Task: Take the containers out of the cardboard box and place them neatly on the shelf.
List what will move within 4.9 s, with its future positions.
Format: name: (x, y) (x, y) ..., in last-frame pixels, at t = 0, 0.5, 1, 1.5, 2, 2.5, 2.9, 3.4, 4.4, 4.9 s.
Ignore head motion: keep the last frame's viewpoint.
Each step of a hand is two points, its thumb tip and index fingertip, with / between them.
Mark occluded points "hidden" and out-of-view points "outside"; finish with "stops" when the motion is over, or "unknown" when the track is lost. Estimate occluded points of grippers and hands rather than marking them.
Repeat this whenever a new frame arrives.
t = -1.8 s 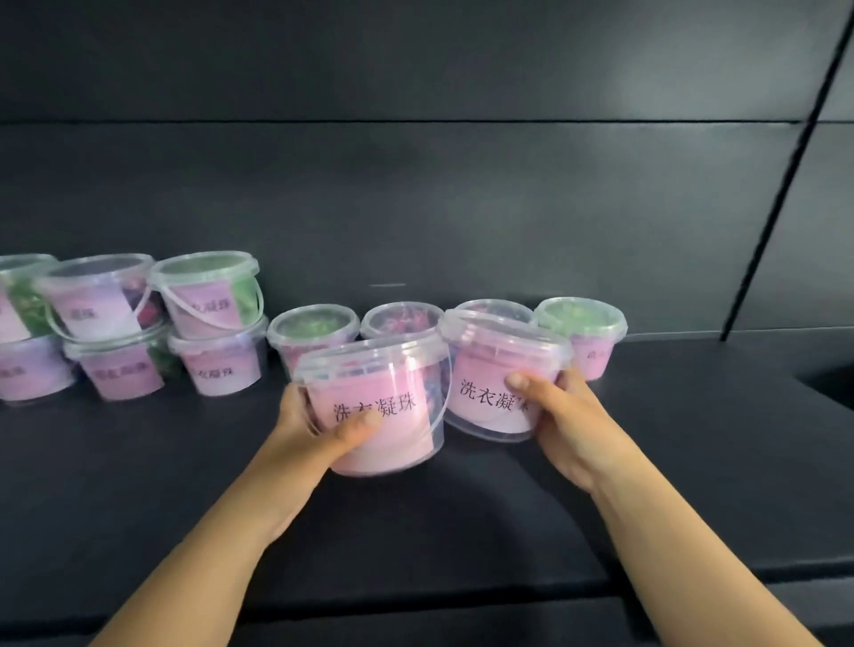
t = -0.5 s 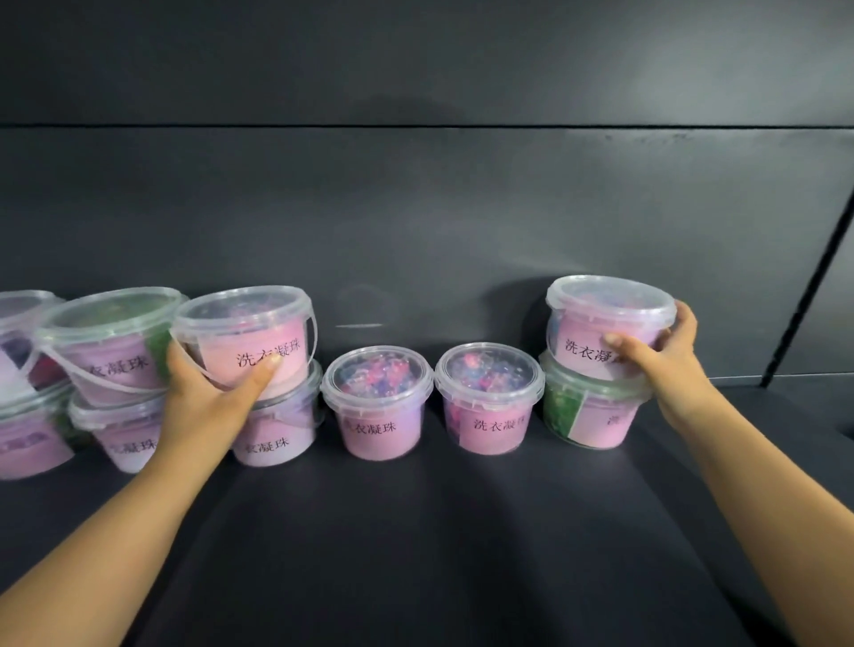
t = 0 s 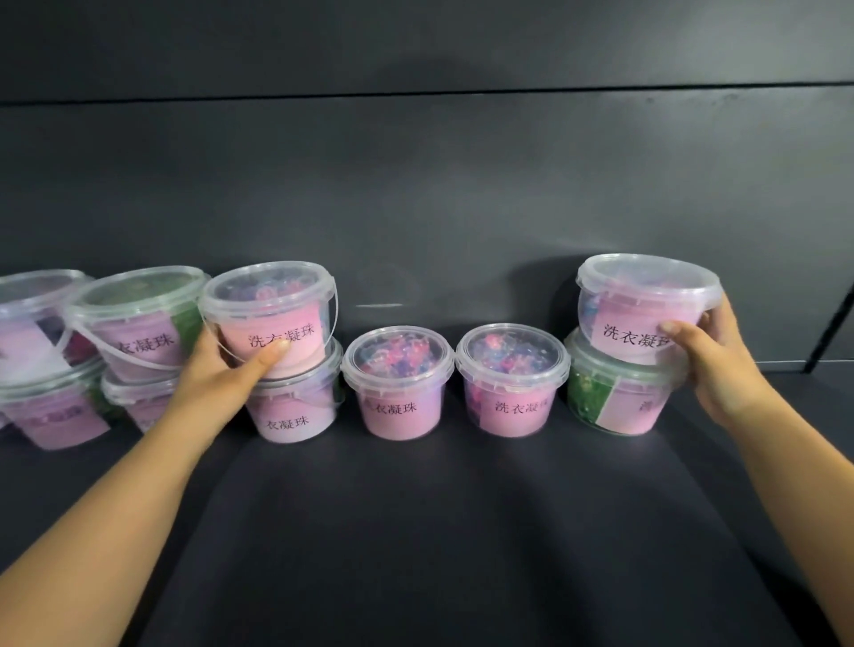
tub of pink and blue laundry pods: (645, 308) (643, 306) (664, 312) stops
left hand: (282, 341)/(243, 304) (262, 343)/(238, 314) (274, 382)/(270, 350) unknown
right hand: (655, 325)/(667, 285) (653, 317)/(646, 296) (695, 370)/(715, 344) unknown

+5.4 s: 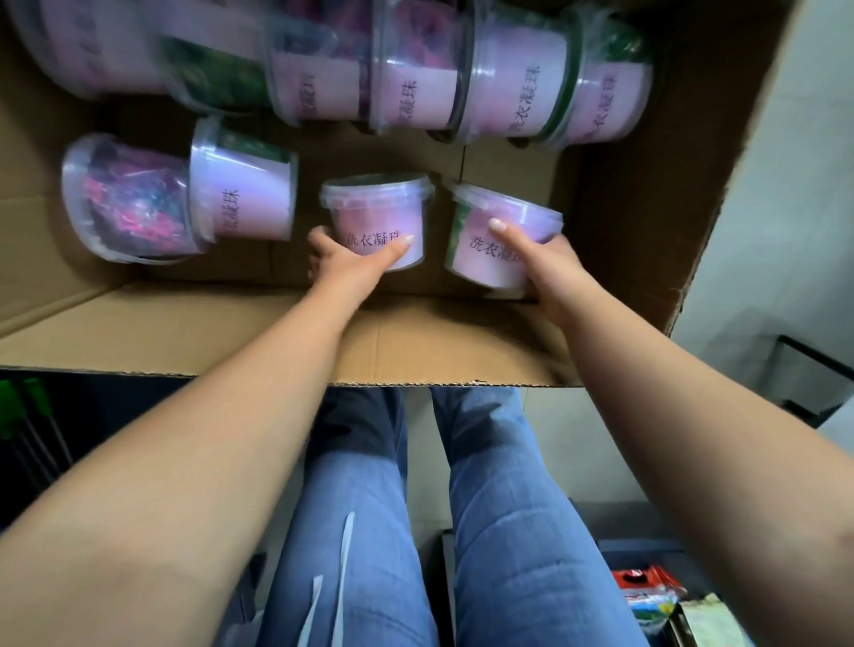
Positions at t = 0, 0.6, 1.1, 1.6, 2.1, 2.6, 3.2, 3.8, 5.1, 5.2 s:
tub of green laundry pods: (502, 239) (521, 209) hidden hidden hidden hidden hidden hidden hidden hidden
left hand: (404, 235)/(328, 230) (405, 215)/(357, 209) unknown
right hand: (480, 217)/(489, 221) (514, 181)/(504, 189) unknown

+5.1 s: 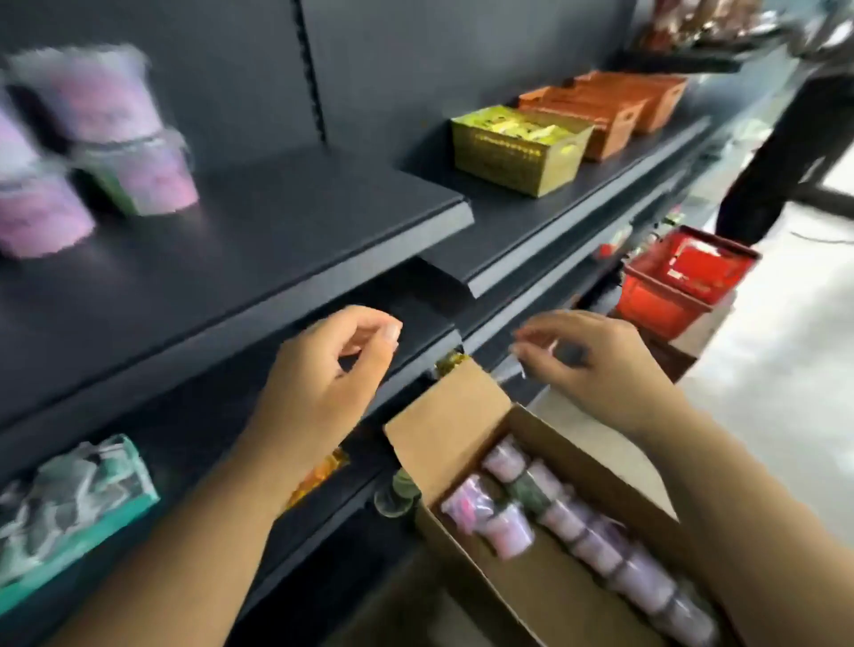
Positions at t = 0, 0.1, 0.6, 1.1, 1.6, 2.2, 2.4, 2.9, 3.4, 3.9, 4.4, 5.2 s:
tub of green laundry pods: (507, 531) (507, 531) (507, 531) (505, 527) (518, 567) (539, 570) (561, 534) (511, 484) hidden hidden hidden hidden
tub of green laundry pods: (687, 616) (687, 616) (687, 616) (691, 618) (666, 640) outside (620, 596) (574, 432) outside hidden hidden outside
left hand: (403, 330)/(412, 335) (517, 384)/(512, 387) (539, 516)/(539, 527) (518, 520)/(487, 537) (534, 569)/(509, 569) (558, 579)/(517, 553) (577, 538)/(539, 520) (553, 505)/(467, 452) unknown
right hand: (505, 351)/(505, 343) (602, 397)/(595, 399) (666, 554)/(672, 550) (648, 606)/(696, 591) (650, 645)/(698, 630) (610, 632)/outside (621, 580)/(622, 578) (593, 464)/(575, 393) unknown

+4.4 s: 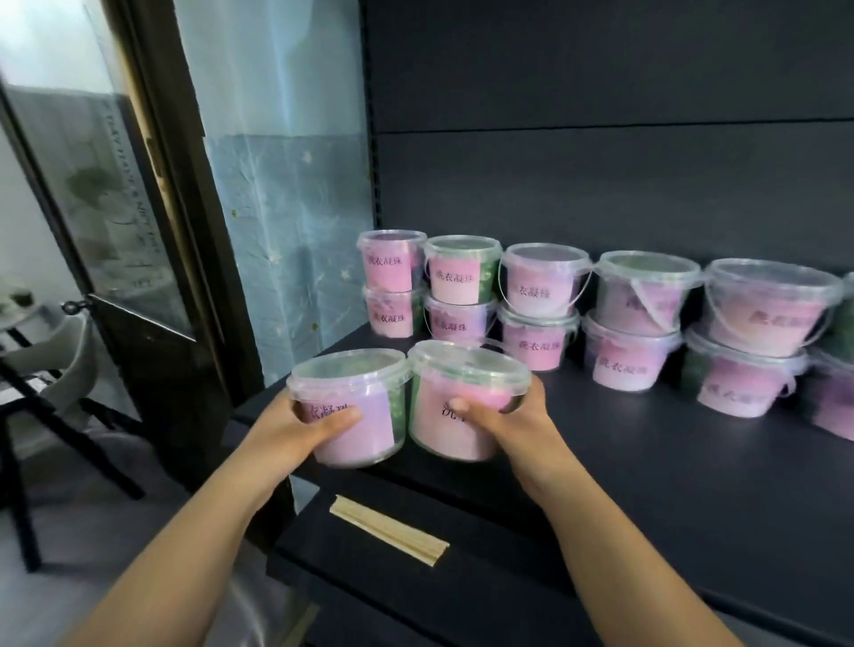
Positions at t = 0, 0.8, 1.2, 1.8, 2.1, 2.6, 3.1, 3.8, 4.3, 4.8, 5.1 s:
tub of green laundry pods: (350, 407) (340, 333) (348, 334) (342, 330) stops
tub of green laundry pods: (466, 400) (497, 370) (487, 362) (472, 363) (408, 349) (418, 344) stops
left hand: (361, 424)/(347, 367) (345, 352)/(345, 310) (353, 351)/(337, 315) (350, 354)/(331, 316) (348, 353)/(331, 311) (336, 357)/(342, 323) (318, 372)/(318, 341) unknown
right hand: (441, 412)/(492, 357) (466, 382)/(559, 336) (453, 374)/(541, 342) (446, 380)/(506, 349) (400, 379)/(433, 332) (399, 364)/(453, 327) (421, 391)/(472, 356) unknown

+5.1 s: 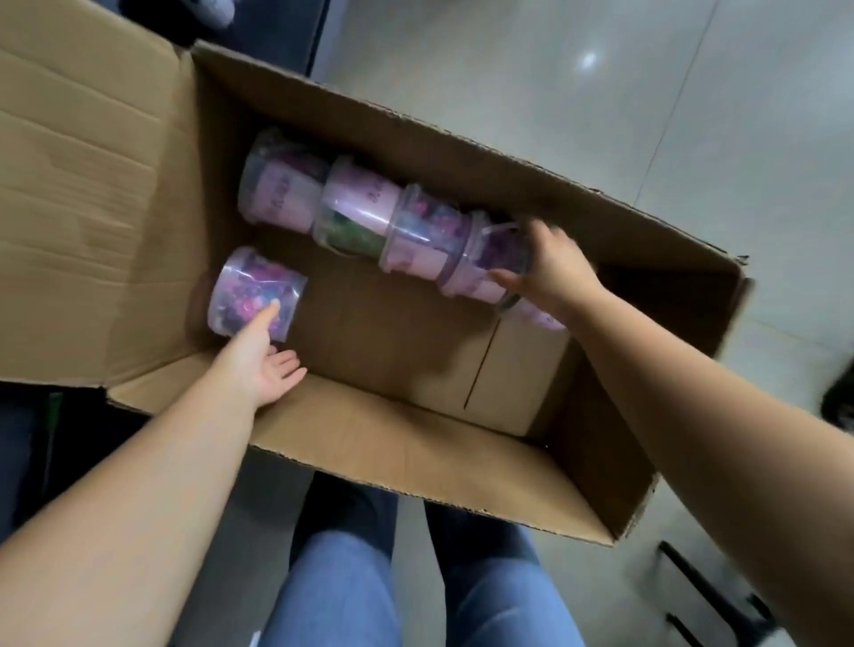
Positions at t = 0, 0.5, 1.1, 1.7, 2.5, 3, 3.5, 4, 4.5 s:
tub of pink and blue laundry pods: (255, 295) (264, 289) (344, 317) (402, 325) hidden hidden hidden hidden hidden
tub of pink and blue laundry pods: (484, 259) (481, 251) (498, 283) (484, 335) hidden hidden hidden hidden hidden
left hand: (283, 301)/(278, 339) (282, 279)/(268, 312) (344, 326)/(311, 321) (416, 346)/(380, 310) unknown
right hand: (487, 272)/(512, 221) (479, 292)/(495, 199) (472, 322)/(517, 247) (465, 343)/(475, 338) unknown

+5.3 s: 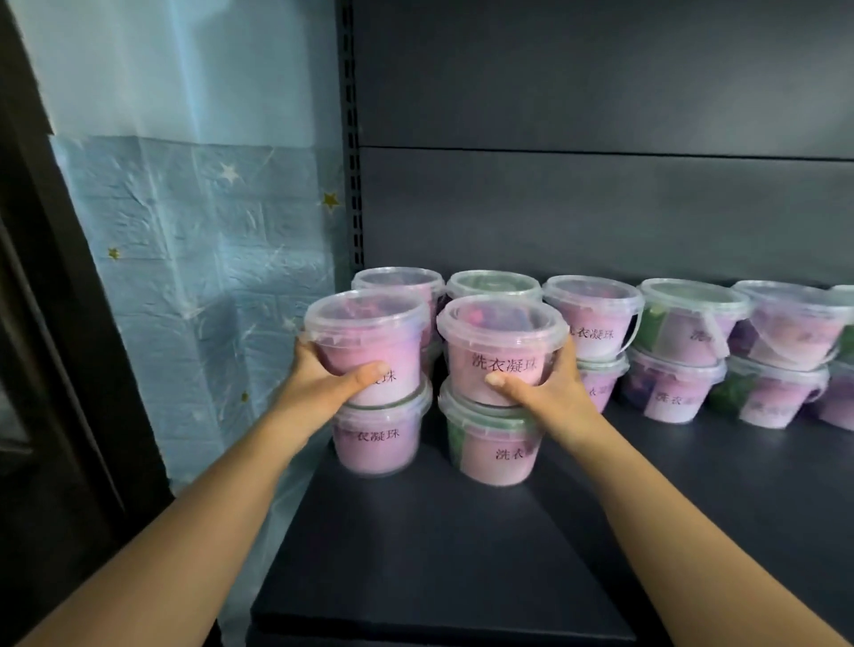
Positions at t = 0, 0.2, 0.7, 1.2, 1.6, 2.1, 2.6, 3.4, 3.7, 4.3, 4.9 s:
tub of pink and blue laundry pods: (368, 345) (370, 349) (376, 353) (381, 352) (439, 392) hidden hidden hidden hidden hidden hidden
tub of pink and blue laundry pods: (500, 348) (499, 350) (506, 356) (510, 357) (582, 386) hidden hidden hidden hidden hidden hidden
left hand: (385, 373)/(342, 319) (384, 386)/(344, 324) (399, 408)/(343, 338) (410, 405)/(352, 340) (506, 534)/(524, 535) unknown
right hand: (485, 386)/(531, 314) (491, 397)/(526, 321) (501, 391)/(537, 329) (500, 383)/(530, 336) (726, 551)/(715, 528) unknown

